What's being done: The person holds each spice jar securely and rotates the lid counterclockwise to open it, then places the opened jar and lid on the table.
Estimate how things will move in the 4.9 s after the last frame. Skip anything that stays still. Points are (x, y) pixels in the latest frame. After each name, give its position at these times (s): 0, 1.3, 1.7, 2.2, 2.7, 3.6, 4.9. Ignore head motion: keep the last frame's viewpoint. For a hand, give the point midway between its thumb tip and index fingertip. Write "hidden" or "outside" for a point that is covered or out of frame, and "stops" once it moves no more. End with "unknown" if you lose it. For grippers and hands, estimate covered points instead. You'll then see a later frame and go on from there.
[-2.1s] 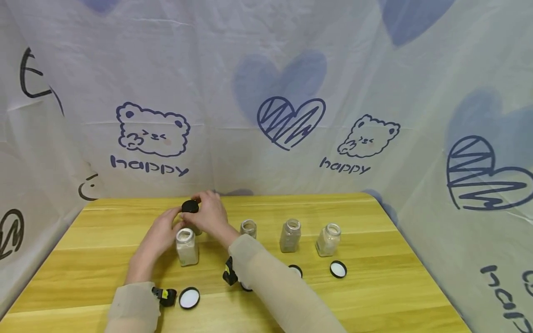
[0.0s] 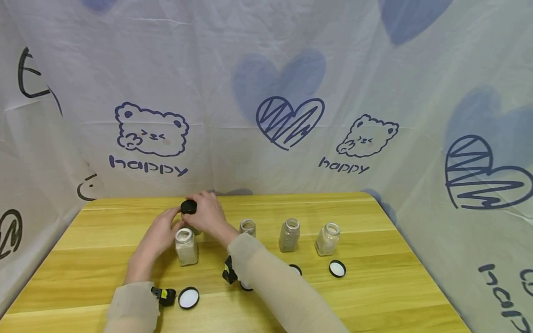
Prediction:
black spice jar lid: (189, 206) (189, 205) (189, 206) (189, 207) (189, 206) (189, 203) (211, 204)
right hand: (188, 204) (187, 203) (188, 203) (187, 203) (188, 203) (189, 199) (211, 198)

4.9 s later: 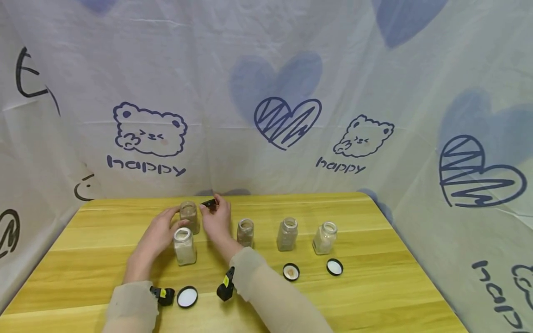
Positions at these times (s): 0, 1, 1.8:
black spice jar lid: (209, 203) (210, 223) (210, 226)
right hand: (209, 198) (211, 220) (211, 221)

